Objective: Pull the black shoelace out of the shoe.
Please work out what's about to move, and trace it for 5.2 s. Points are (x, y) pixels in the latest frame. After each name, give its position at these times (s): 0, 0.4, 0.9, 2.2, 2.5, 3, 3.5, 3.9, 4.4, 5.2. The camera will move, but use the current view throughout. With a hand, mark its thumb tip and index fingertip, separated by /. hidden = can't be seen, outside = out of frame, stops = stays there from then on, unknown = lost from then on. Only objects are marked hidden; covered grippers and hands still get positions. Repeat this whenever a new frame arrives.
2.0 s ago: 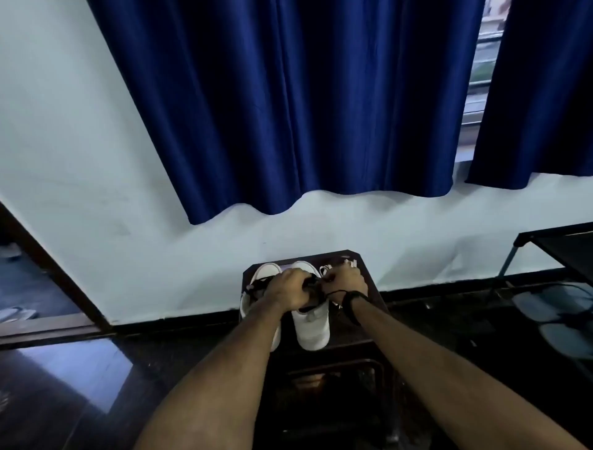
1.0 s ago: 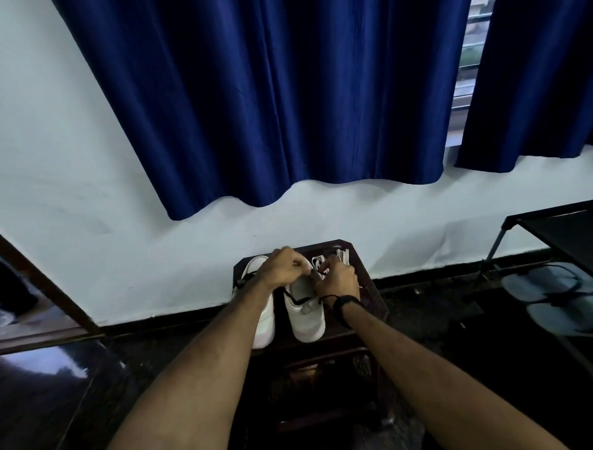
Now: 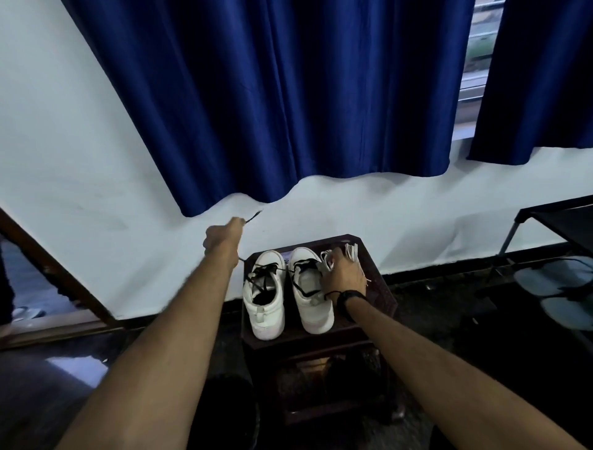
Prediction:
black shoelace: (298, 265) (298, 269) (304, 265) (319, 267) (320, 269) (305, 261) (298, 268) (292, 268) (307, 268) (302, 271)
white sneaker: (311, 293) (311, 293) (311, 293) (314, 298) (312, 301) (310, 298) (310, 297) (310, 297) (310, 298) (311, 305)
left hand: (245, 221)/(240, 233) (301, 281)/(299, 278) (295, 279)/(296, 276) (308, 273)/(315, 266) (309, 274)/(311, 270) (298, 250)/(297, 255) (289, 259)/(286, 264) (257, 255)/(245, 252) (293, 252)/(297, 255) (293, 285)/(291, 274)
right hand: (323, 269)/(328, 261) (303, 275)/(306, 264) (311, 272)/(299, 259) (322, 271)/(328, 263) (320, 271)/(329, 265) (322, 274)/(325, 268) (322, 276)/(323, 269) (321, 273)/(322, 266) (324, 275)/(323, 264) (315, 266)/(311, 263)

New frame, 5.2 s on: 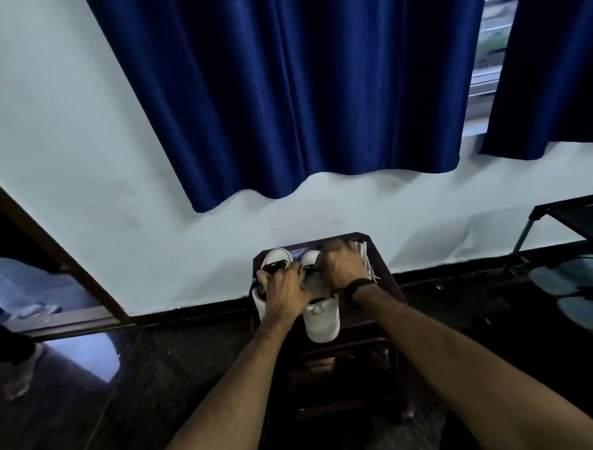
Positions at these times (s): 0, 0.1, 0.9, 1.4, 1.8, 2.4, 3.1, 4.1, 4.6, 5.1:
black shoelace: (311, 268) (318, 267) (368, 236) (351, 247) (337, 255) (317, 268) (304, 261) (313, 261) (308, 266) (313, 266)
left hand: (302, 281)/(300, 271) (300, 284)/(299, 271) (299, 288)/(296, 276) (312, 286)/(318, 265) (314, 266)/(317, 270) (311, 262)/(306, 275) (279, 242)/(282, 247) (301, 248)/(308, 247) (274, 218)/(280, 228) (299, 261)/(293, 254)
right hand: (324, 263)/(320, 260) (343, 248)/(342, 245) (381, 226)/(377, 233) (339, 274)/(355, 282) (326, 270)/(350, 261) (328, 276)/(338, 273) (327, 275)/(338, 271) (330, 274)/(338, 274) (329, 277)/(338, 273) (322, 273)/(319, 265)

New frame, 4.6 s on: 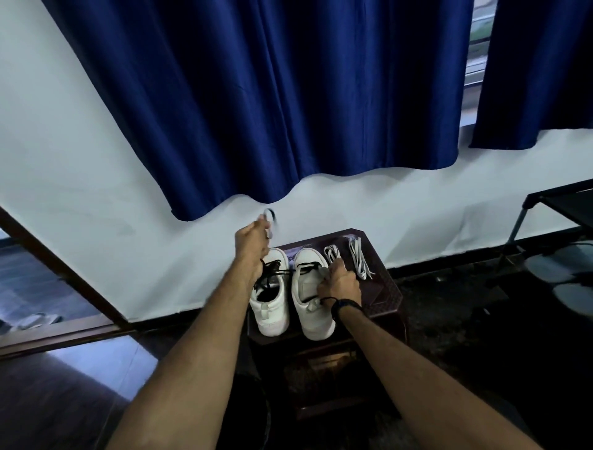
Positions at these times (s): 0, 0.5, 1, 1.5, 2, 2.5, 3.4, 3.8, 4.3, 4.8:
black shoelace: (301, 264) (307, 265) (307, 266) (316, 260) (301, 269) (306, 264) (316, 262) (315, 262) (312, 263) (287, 250)
left hand: (265, 218)/(271, 227) (292, 260)/(286, 253) (296, 285)/(296, 276) (295, 284)/(294, 277) (295, 283)/(293, 277) (294, 286)/(294, 277) (317, 273)/(314, 268) (305, 264)/(306, 264) (309, 251)/(304, 264) (240, 216)/(242, 228)
right hand: (323, 275)/(332, 270) (317, 271)/(313, 263) (311, 269)/(309, 264) (338, 244)/(341, 243) (303, 266)/(304, 264) (310, 267)/(307, 258) (323, 263)/(327, 256) (329, 270)/(330, 258) stops

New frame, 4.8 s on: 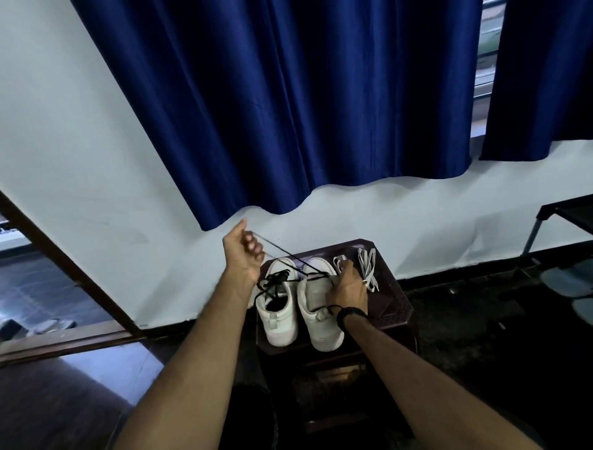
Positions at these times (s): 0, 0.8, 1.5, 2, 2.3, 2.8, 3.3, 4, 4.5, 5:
black shoelace: (296, 260) (312, 261) (310, 276) (307, 278) (321, 264) (309, 277) (321, 271) (321, 266) (294, 244) (308, 271)
left hand: (251, 226)/(252, 238) (287, 245)/(290, 245) (303, 294)/(303, 280) (305, 294)/(301, 283) (302, 298)/(302, 283) (302, 294)/(300, 285) (304, 296)/(303, 275) (312, 249)/(312, 261) (268, 200)/(266, 202) (286, 261)/(286, 243)
right hand: (338, 281)/(342, 266) (338, 284)/(337, 270) (321, 268)/(322, 266) (311, 275)/(315, 272) (354, 241)/(351, 236) (315, 269)/(318, 268) (337, 218)/(340, 225) (327, 285)/(343, 273) (333, 280)/(349, 274) (336, 297)/(335, 274)

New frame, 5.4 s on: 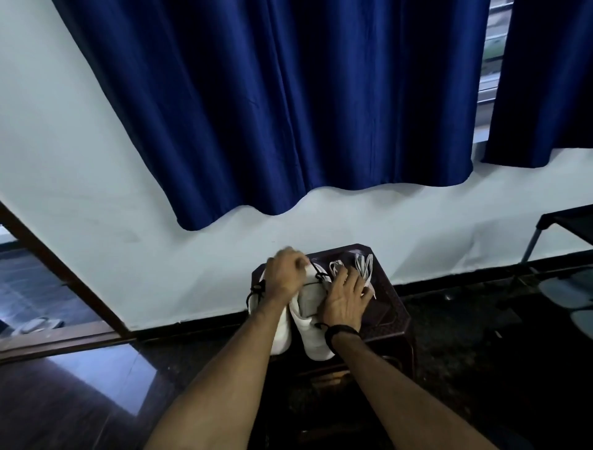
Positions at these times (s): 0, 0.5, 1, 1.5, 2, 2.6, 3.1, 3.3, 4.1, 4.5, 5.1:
black shoelace: (317, 271) (278, 250) (321, 278) (321, 276) (294, 281) (301, 269) (295, 249) (297, 233) (297, 253) (292, 223) (279, 264)
left hand: (300, 260)/(307, 263) (220, 218)/(228, 215) (316, 283)/(318, 270) (314, 277)/(317, 273) (278, 246)/(262, 237) (291, 283)/(292, 274) (283, 248)/(296, 245) (282, 220)/(301, 213) (288, 230)/(300, 237) (275, 172)/(289, 184) (281, 261)/(292, 256)
right hand: (335, 289)/(342, 275) (330, 297)/(340, 277) (338, 297)/(339, 285) (331, 295)/(336, 286) (324, 294)/(319, 279) (310, 262)/(304, 262) (310, 282)/(309, 266) (292, 274)/(293, 266) (305, 234)/(306, 212) (301, 255)/(298, 260) (274, 243)/(257, 241)

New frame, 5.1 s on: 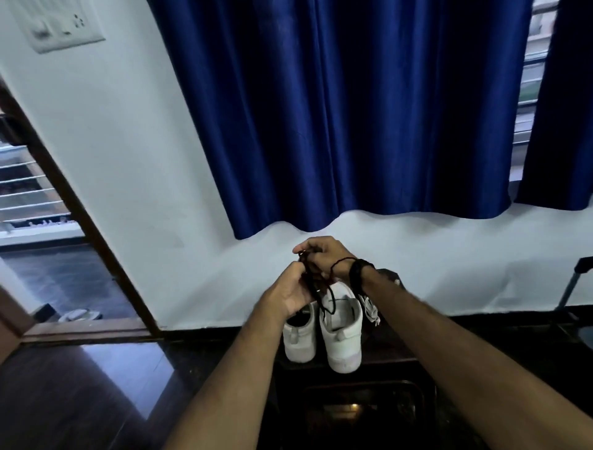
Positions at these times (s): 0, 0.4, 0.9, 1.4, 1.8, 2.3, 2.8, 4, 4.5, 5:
black shoelace: (313, 276) (238, 311) (226, 400) hidden hidden hidden hidden hidden hidden hidden
black shoelace: (298, 298) (298, 298) (298, 298) (298, 298) (298, 298) (299, 300) (299, 298) (317, 289) (304, 299) (301, 299)
left hand: (315, 274)/(326, 270) (242, 309)/(251, 312) (221, 400)/(225, 408) (220, 433)/(216, 427) (242, 340)/(243, 337) (294, 310)/(295, 297) (284, 298)/(287, 296) (305, 304)/(303, 299) (298, 297)/(302, 294) (298, 291)/(297, 295)
right hand: (311, 257)/(296, 253) (248, 320)/(237, 297) (236, 407)/(232, 387) (238, 428)/(234, 419) (239, 337)/(228, 327) (320, 321)/(332, 317) (309, 307)/(314, 296) (335, 267)/(327, 270) (308, 309)/(318, 310) (314, 314)/(321, 319)

